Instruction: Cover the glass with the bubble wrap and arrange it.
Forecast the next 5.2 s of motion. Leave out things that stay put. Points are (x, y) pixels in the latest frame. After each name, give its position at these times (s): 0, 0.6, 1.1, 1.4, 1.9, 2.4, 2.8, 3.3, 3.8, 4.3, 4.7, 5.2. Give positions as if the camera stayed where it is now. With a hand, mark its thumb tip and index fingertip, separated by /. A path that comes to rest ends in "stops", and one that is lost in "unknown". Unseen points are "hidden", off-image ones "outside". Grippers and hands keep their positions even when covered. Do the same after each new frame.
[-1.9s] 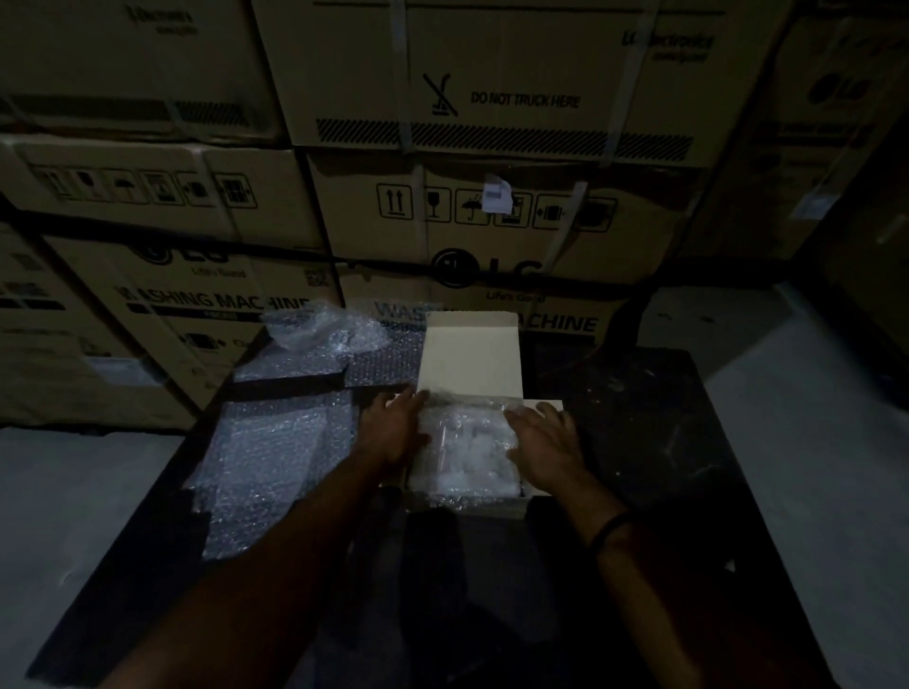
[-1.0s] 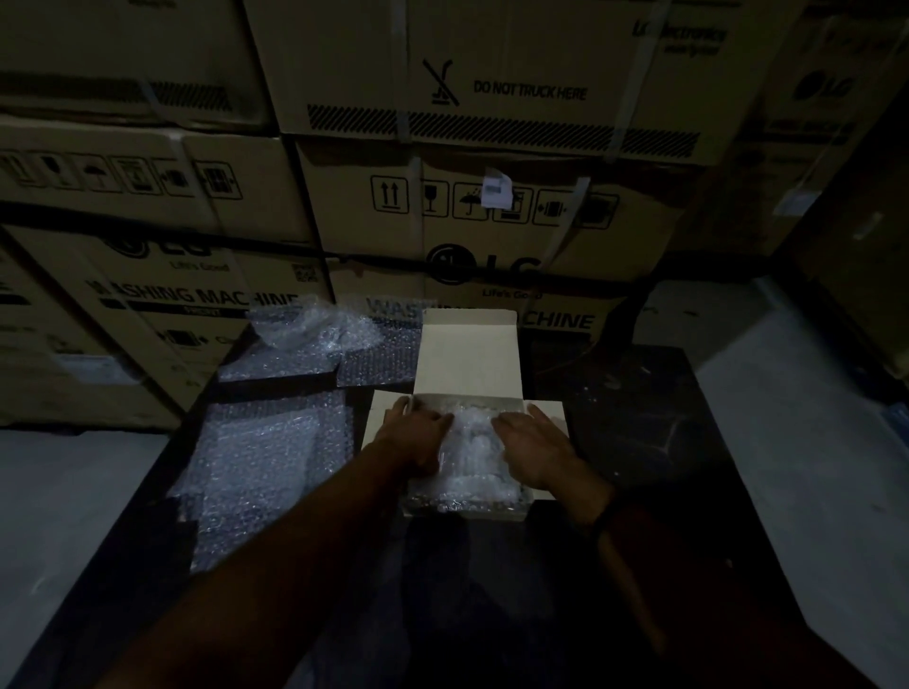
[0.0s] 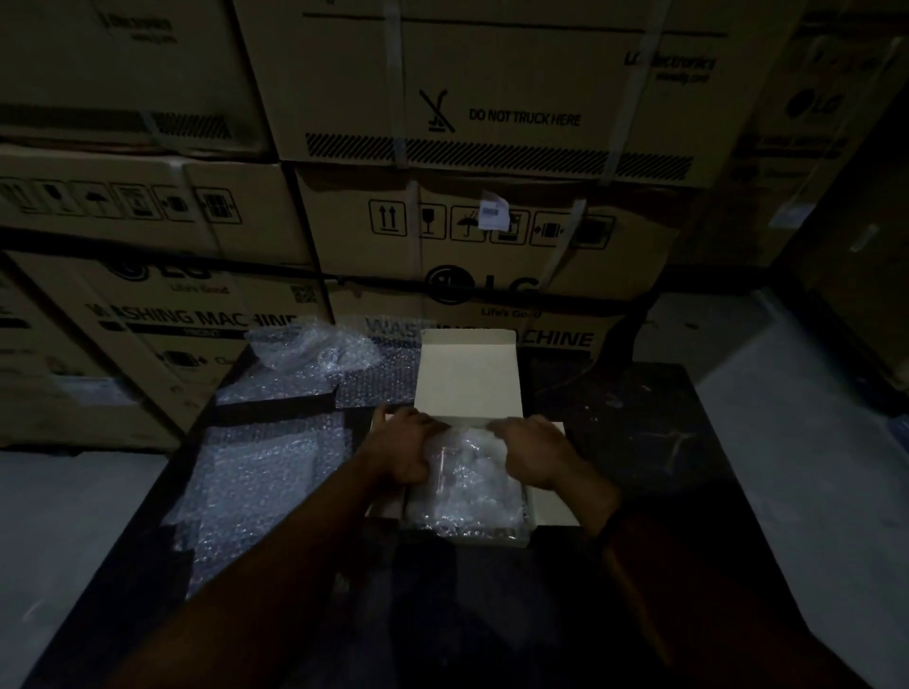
left hand: (427, 471)/(444, 421) (428, 453)/(455, 423) (413, 489)/(420, 443) (419, 491)/(422, 462) (428, 514)/(420, 487) (459, 527)/(458, 516) (447, 521)/(448, 510) (438, 525)/(430, 514) (418, 507)/(413, 472) (416, 499)/(420, 444) (422, 501)/(436, 427) (431, 505)/(438, 434)
right hand: (504, 454)/(483, 427) (508, 450)/(486, 427) (508, 501)/(504, 481) (508, 495)/(517, 499) (508, 510)/(518, 504) (519, 523)/(491, 518) (522, 525)/(495, 517) (518, 528)/(510, 529) (506, 477)/(504, 441) (515, 466)/(494, 423) (497, 467)/(487, 443) (514, 474)/(496, 438)

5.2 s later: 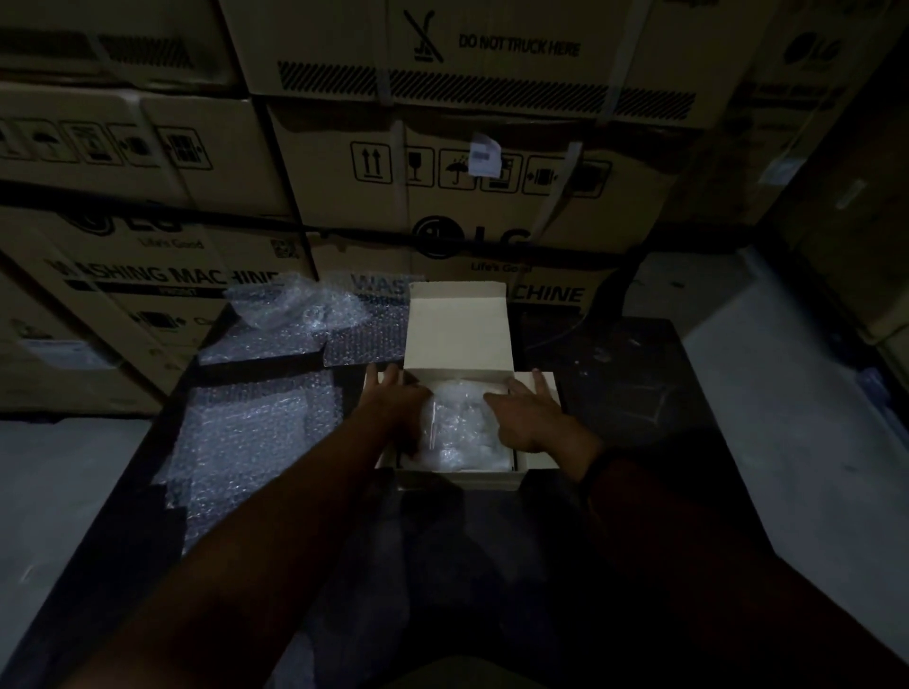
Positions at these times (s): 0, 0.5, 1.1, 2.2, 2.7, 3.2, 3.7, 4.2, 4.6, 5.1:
bubble wrap sheet: (246, 466) (246, 466) (246, 466) (239, 474) (246, 467) (248, 469) (245, 423) (358, 431) (433, 431) (458, 405)
left hand: (424, 458)/(429, 389) (425, 458)/(417, 391) (429, 463)/(443, 437) (312, 455)/(297, 437) (304, 468)/(278, 472) (301, 477)/(285, 489) (238, 423)/(239, 436) (306, 434)/(342, 411) (366, 383)/(364, 340) (409, 339)/(408, 364)
right hand: (506, 425)/(487, 392) (501, 458)/(495, 427) (508, 470)/(474, 449) (437, 484)/(412, 442) (392, 516)/(378, 466) (391, 511)/(381, 468) (385, 500)/(379, 469) (432, 414)/(450, 381) (484, 390)/(493, 360) (498, 359)/(504, 377)

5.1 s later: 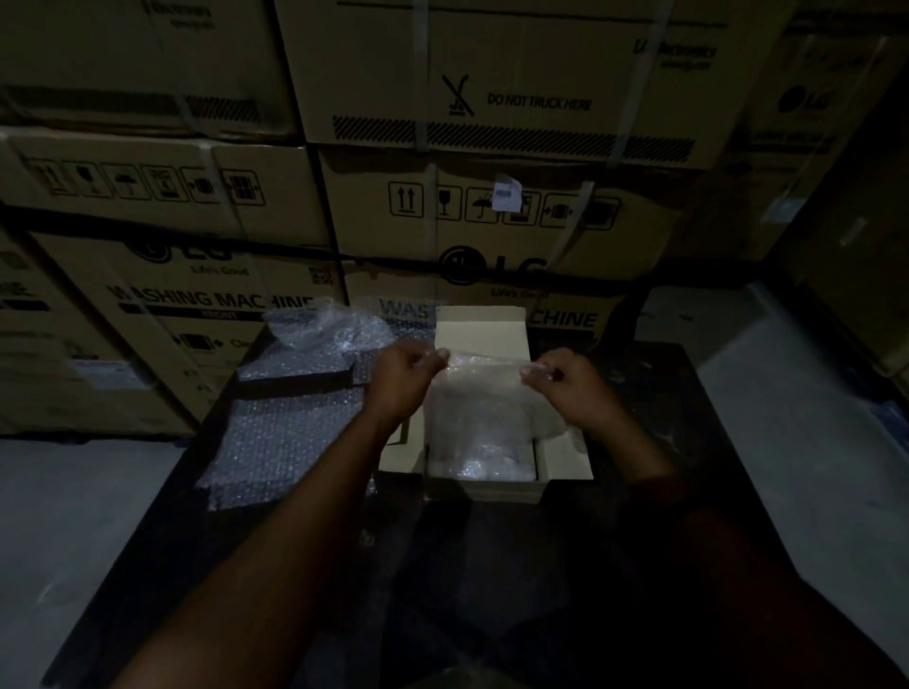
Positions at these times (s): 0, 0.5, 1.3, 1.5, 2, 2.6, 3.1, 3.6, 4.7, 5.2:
bubble wrap sheet: (486, 412) (492, 418) (483, 439) (483, 437) (484, 437) (477, 431) (478, 435) (478, 435) hidden hidden
bubble wrap sheet: (281, 440) (281, 440) (281, 440) (281, 440) (281, 440) (285, 439) (295, 442) (299, 438) (493, 465) (483, 449)
left hand: (442, 350)/(441, 373) (452, 377)/(446, 363) (459, 467)/(459, 400) (457, 471)/(462, 398) (446, 466)/(451, 398) (373, 442)/(362, 428) (346, 466)/(339, 480) (323, 463)/(318, 459) (433, 394)/(432, 369) (434, 380)/(447, 366)
right hand: (523, 370)/(528, 386) (527, 391)/(546, 354) (503, 438)/(503, 400) (509, 463)/(502, 413) (521, 472)/(514, 415) (482, 474)/(464, 430) (458, 529)/(442, 465) (453, 534)/(442, 466) (520, 415)/(529, 387) (507, 417)/(514, 395)

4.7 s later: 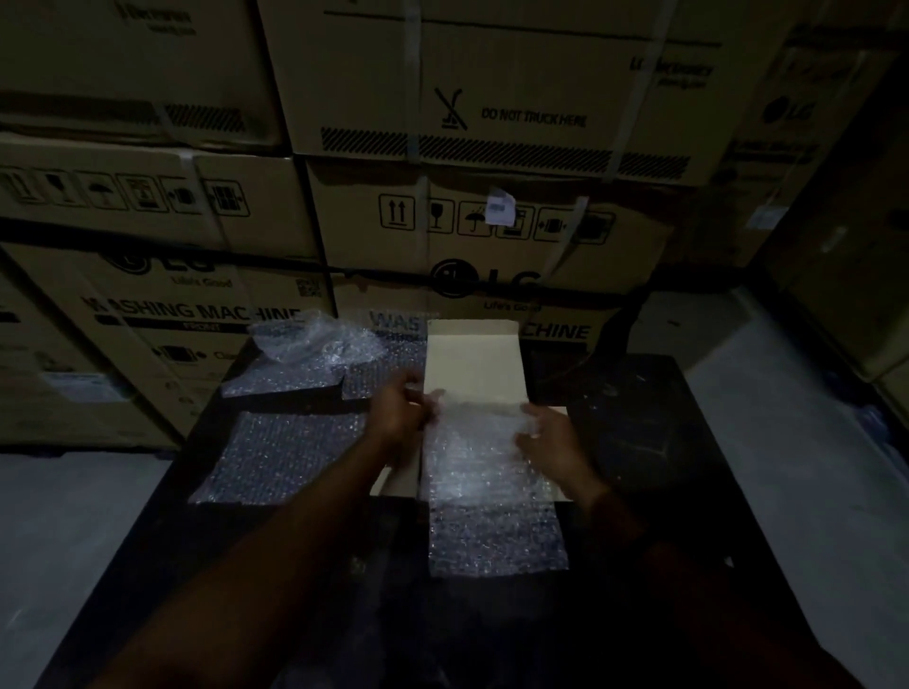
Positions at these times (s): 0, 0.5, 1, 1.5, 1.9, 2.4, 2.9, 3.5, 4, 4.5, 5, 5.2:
bubble wrap sheet: (487, 486) (478, 463) (481, 468) (484, 470) (483, 466) (484, 466) (481, 464) (477, 463) (476, 458) (481, 454) (481, 446) (480, 446)
left hand: (426, 415)/(425, 389) (427, 399)/(440, 384) (458, 434)/(466, 402) (468, 438)/(461, 413) (454, 437)/(465, 412) (465, 427)/(461, 421) (457, 421)/(450, 416) (460, 423)/(451, 410) (467, 421)/(455, 408) (474, 445)/(472, 436) (462, 481)/(468, 449) (462, 480)/(467, 451)
right hand: (515, 435)/(523, 405) (501, 436)/(508, 412) (510, 444)/(497, 418) (511, 444)/(502, 430) (505, 434)/(493, 411) (498, 422)/(491, 405) (493, 427)/(487, 410) (501, 429)/(491, 404) (495, 429)/(493, 406) (503, 473)/(496, 434) stops

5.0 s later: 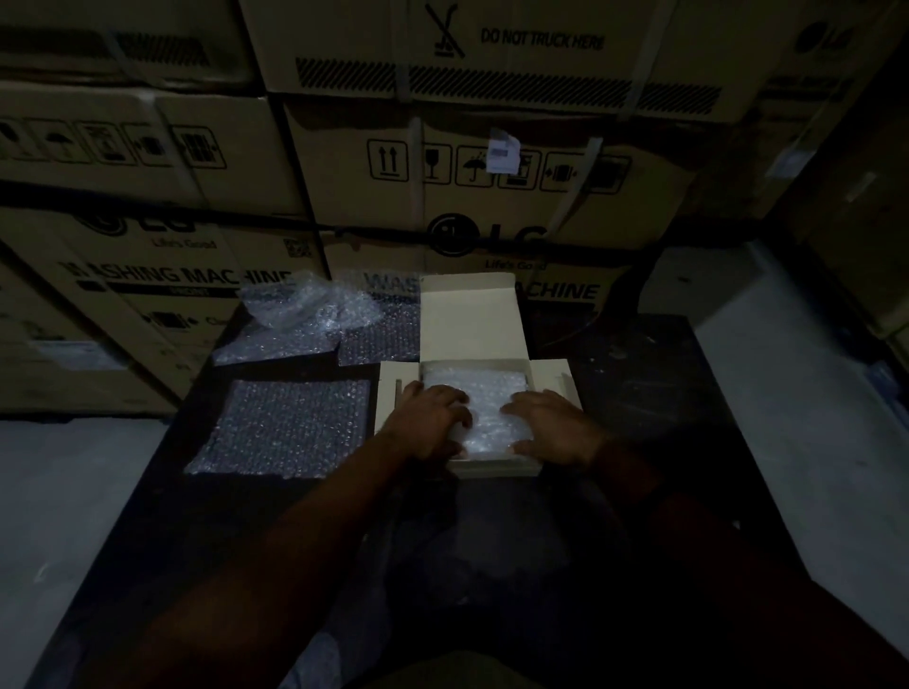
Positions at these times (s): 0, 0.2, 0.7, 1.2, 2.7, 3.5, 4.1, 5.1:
left hand: (464, 450)/(469, 417) (463, 449)/(468, 419) (457, 452)/(461, 417) (461, 444)/(467, 436) (475, 473)/(447, 457) (475, 475)/(463, 449) (470, 473)/(450, 458) (344, 466)/(342, 456)
right hand: (508, 448)/(504, 404) (509, 446)/(501, 402) (499, 470)/(499, 466) (522, 453)/(504, 452) (539, 463)/(522, 456) (531, 465)/(504, 453) (529, 464)/(505, 464) (531, 448)/(510, 438)

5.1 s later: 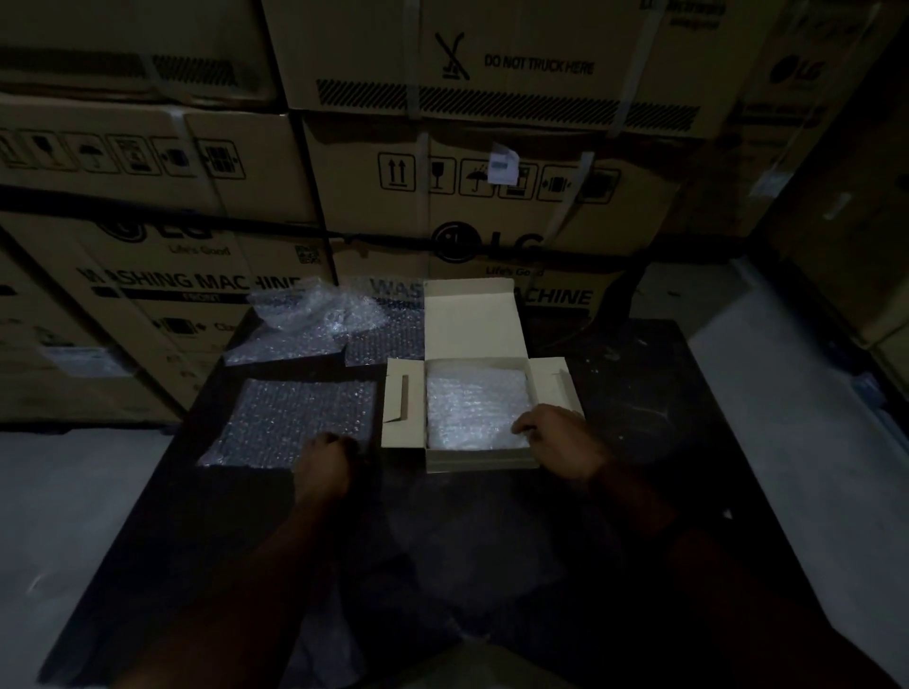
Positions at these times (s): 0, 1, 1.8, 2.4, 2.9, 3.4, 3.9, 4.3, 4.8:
bubble wrap sheet: (295, 423) (417, 376) (482, 392) (489, 404) (491, 412) stops
left hand: (353, 458)/(350, 450) (375, 318)/(384, 320) (414, 369)/(412, 367) (447, 438)/(435, 429) (448, 437)/(450, 407) (459, 439)/(436, 435) (458, 440)/(433, 422) (456, 438)/(435, 403) (456, 438)/(435, 417)
right hand: (532, 437)/(512, 428) (463, 391)/(473, 383) (537, 360)/(549, 331) (533, 365)/(522, 345) (448, 404)/(425, 379) (451, 394)/(427, 384) (449, 395)/(431, 373) (456, 385)/(433, 362) (452, 389)/(425, 375)

